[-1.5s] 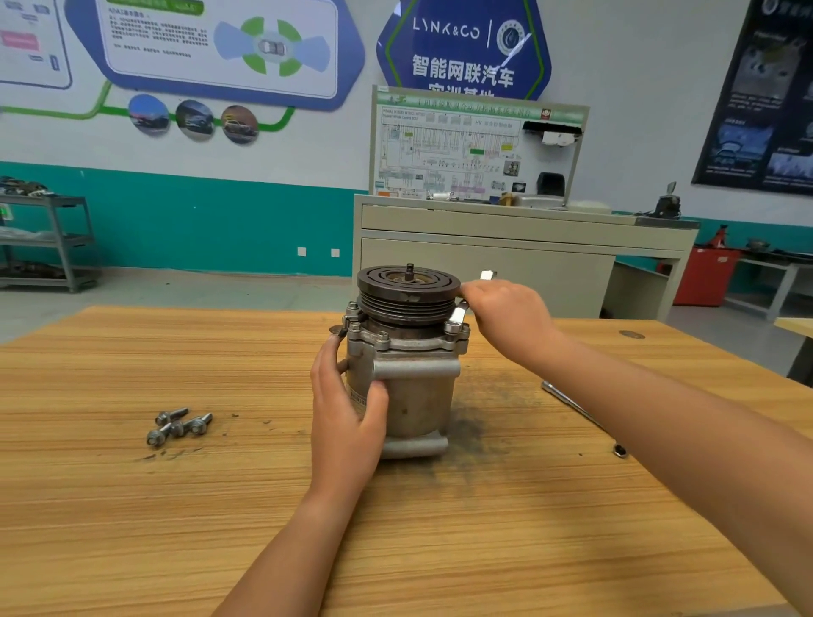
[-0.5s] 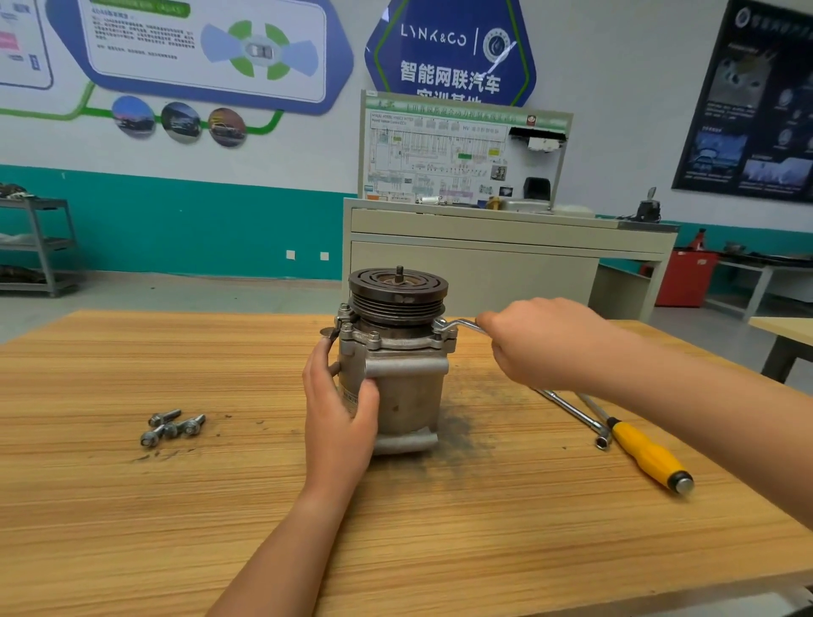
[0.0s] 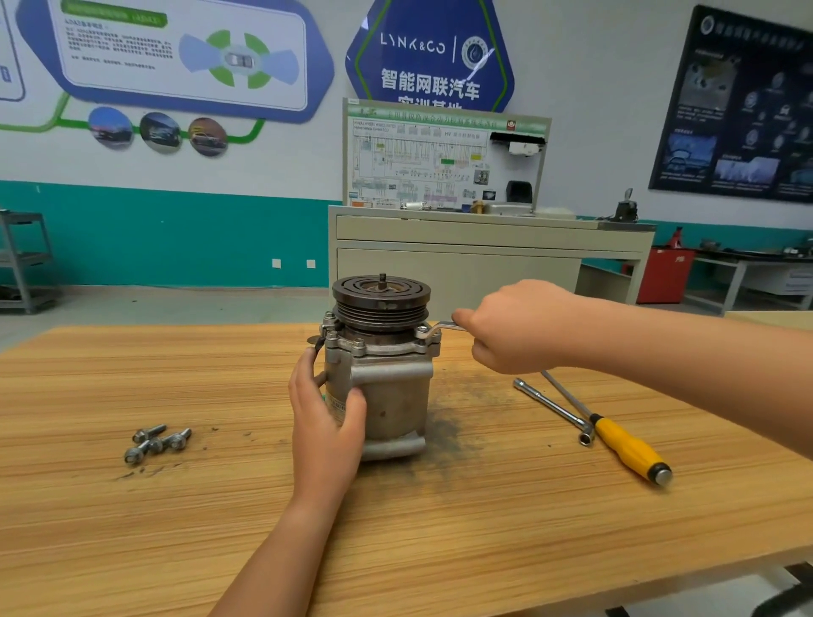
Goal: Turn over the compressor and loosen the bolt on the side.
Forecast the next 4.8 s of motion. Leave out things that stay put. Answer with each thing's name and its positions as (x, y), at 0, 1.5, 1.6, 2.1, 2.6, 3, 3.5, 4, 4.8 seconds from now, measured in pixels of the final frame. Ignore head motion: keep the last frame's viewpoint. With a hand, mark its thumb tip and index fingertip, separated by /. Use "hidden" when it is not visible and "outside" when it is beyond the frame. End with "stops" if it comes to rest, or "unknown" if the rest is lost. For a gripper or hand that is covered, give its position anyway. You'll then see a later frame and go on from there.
silver offset ring wrench: (502, 331) (507, 339) (516, 338) (490, 302) (500, 274) (511, 346) (496, 312) (511, 258) (502, 324)
left hand: (352, 386)/(312, 342) (348, 382)/(311, 340) (348, 382)/(311, 340) (349, 385)/(311, 343) (344, 381)/(307, 341) (351, 386)/(313, 342) (333, 399)/(305, 354) stops
right hand: (469, 327)/(465, 319) (483, 335)/(467, 334) (479, 336)/(475, 337) (483, 300)/(464, 300) (493, 278)/(486, 262) (500, 343)/(468, 325) (500, 316)/(472, 305) (497, 261)/(492, 242) (478, 331)/(463, 330)

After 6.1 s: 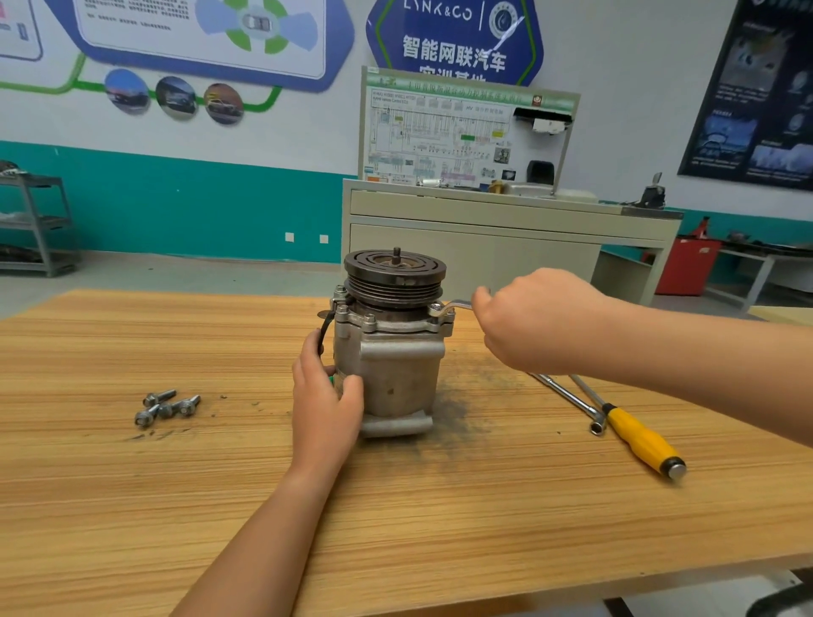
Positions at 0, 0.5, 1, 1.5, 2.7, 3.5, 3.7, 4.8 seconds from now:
silver offset ring wrench: (518, 307) (509, 293) (508, 273) (532, 330) (523, 291) (489, 286) (458, 281) (528, 321)
right hand: (492, 309)/(485, 295) (504, 291)/(488, 284) (494, 265)/(485, 273) (515, 323)/(489, 308) (501, 304)/(487, 305) (500, 289)/(476, 280) (484, 304)/(462, 294) (490, 321)/(477, 318)

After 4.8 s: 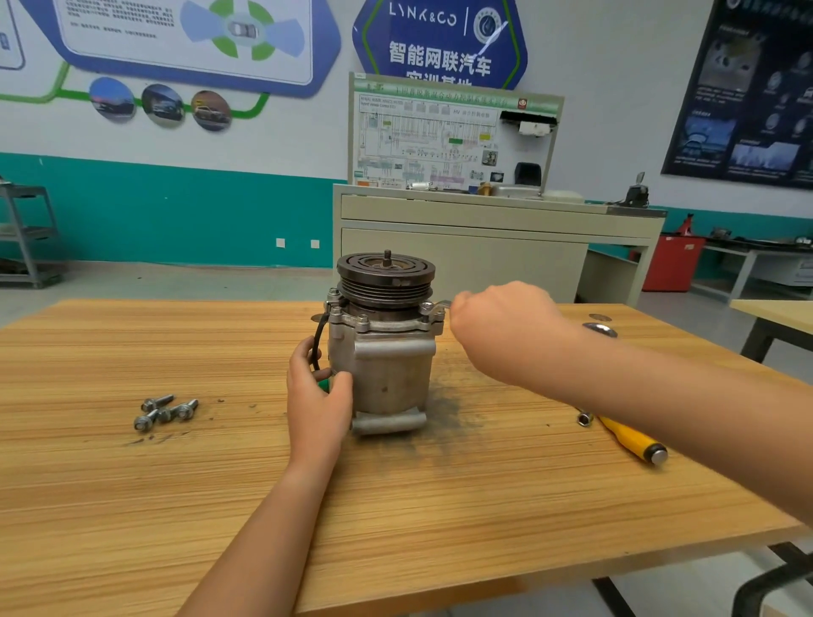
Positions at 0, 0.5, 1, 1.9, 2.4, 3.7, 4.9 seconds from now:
silver offset ring wrench: (514, 317) (457, 279) (508, 316) (498, 292) (490, 245) (518, 304) (511, 317)
left hand: (338, 372)/(310, 332) (337, 371)/(312, 331) (338, 371)/(312, 330) (338, 370)/(311, 330) (332, 371)/(311, 331) (310, 346)/(324, 379) (309, 348)/(321, 382)
right hand: (479, 318)/(466, 316) (466, 285)/(443, 269) (493, 309)/(487, 313) (491, 285)/(476, 281) (480, 239)/(477, 225) (475, 305)/(459, 287) (492, 312)/(466, 300)

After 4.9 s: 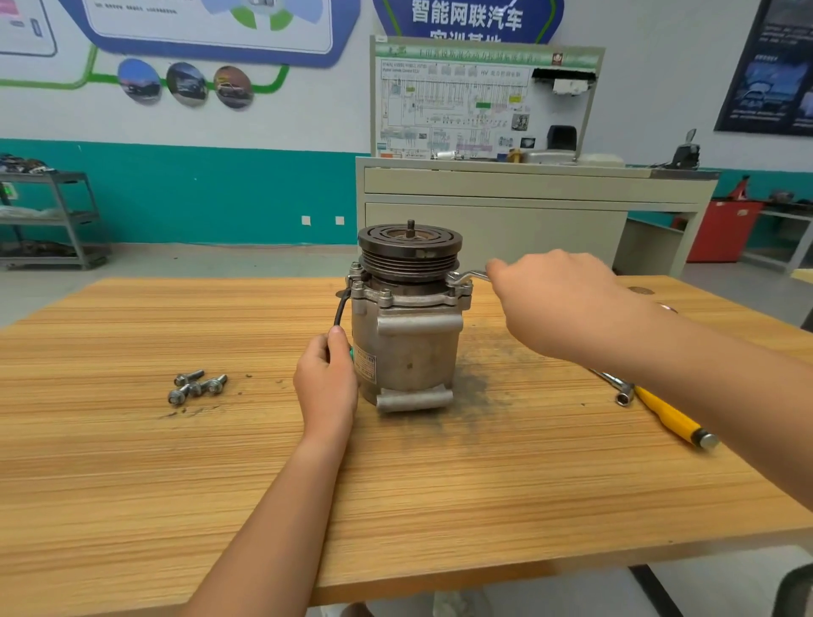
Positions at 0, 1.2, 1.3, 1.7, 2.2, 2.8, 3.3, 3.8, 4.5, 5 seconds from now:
silver offset ring wrench: (546, 290) (490, 257) (479, 255) (545, 335) (520, 377) (517, 381) (525, 350) (558, 299) (554, 266) (489, 256)
left hand: (332, 325)/(345, 359) (334, 329)/(345, 359) (334, 329)/(347, 358) (346, 314)/(336, 290) (460, 286)/(472, 282) (459, 284)/(450, 284) (429, 215)/(425, 204) (410, 221)/(416, 208) (415, 221)/(411, 225) (408, 223)/(412, 209)
right hand: (525, 284)/(496, 273) (500, 251)/(482, 248) (486, 256)/(471, 253) (535, 310)/(516, 313) (505, 355)/(494, 363) (501, 357)/(495, 366) (508, 345)/(498, 323) (537, 291)/(499, 263) (509, 282)/(497, 261) (523, 258)/(499, 256)

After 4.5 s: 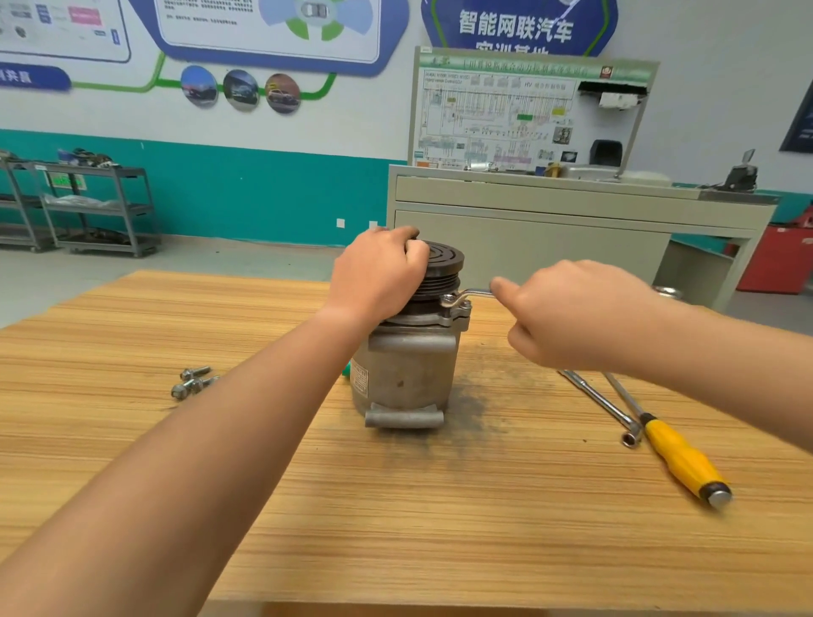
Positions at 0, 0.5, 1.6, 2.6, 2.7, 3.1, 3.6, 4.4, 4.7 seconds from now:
silver offset ring wrench: (553, 295) (494, 277) (542, 314) (549, 310) (550, 304) (546, 301) (490, 273) (544, 311) (550, 301)
left hand: (414, 239)/(416, 241) (407, 240)/(418, 225) (411, 244)/(417, 229) (404, 243)/(406, 202) (389, 285)/(375, 231) (376, 348)/(336, 296) (371, 359)/(346, 317) (331, 342)/(348, 334) (331, 343)/(342, 325)
right hand: (503, 309)/(495, 285) (529, 282)/(504, 279) (510, 310)/(503, 322) (485, 302)/(499, 304) (490, 297)/(508, 304) (488, 303)/(498, 305) (506, 275)/(484, 267) (528, 310)/(510, 313) (523, 307)/(508, 309)

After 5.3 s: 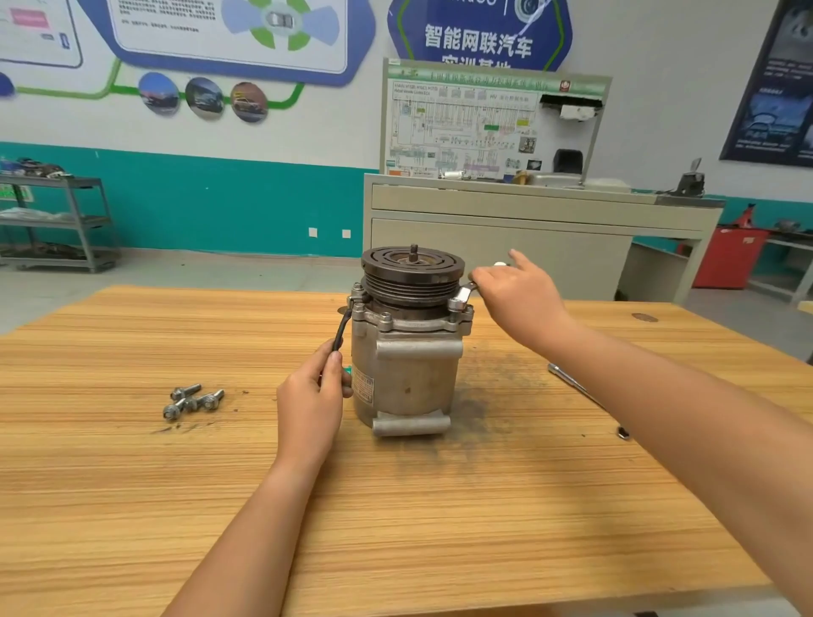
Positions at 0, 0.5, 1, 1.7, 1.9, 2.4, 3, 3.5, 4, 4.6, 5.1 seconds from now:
metal AC compressor with pulley: (409, 342) (409, 342) (408, 342) (407, 342) (410, 341) (410, 341) (410, 341) (410, 341) (410, 341) (436, 347) (427, 342)
silver offset ring wrench: (480, 281) (554, 314) (530, 296) (528, 299) (560, 382) (533, 424) (535, 425) (530, 425) (529, 426) (522, 426) (536, 424)
short steel flange bolt: (456, 307) (456, 307) (456, 307) (456, 307) (456, 307) (312, 369) (153, 438) (166, 432) (181, 426) stops
left hand: (333, 352)/(339, 334) (332, 352)/(337, 334) (332, 353)/(338, 334) (329, 349)/(333, 326) (379, 301)/(377, 271) (477, 276)/(469, 276) (153, 440)/(147, 435) (306, 358)/(272, 312) (390, 302)/(340, 286) (386, 302)/(400, 288) (385, 303)/(378, 288)
right hand: (499, 287)/(482, 281) (554, 312)/(514, 283) (522, 299)/(508, 297) (511, 284)/(504, 275) (550, 349)/(534, 347) (515, 386)/(499, 387) (514, 387)/(499, 391) (514, 381)/(495, 389) (510, 382)/(492, 391) (504, 390)/(488, 383) (518, 381)/(499, 387)

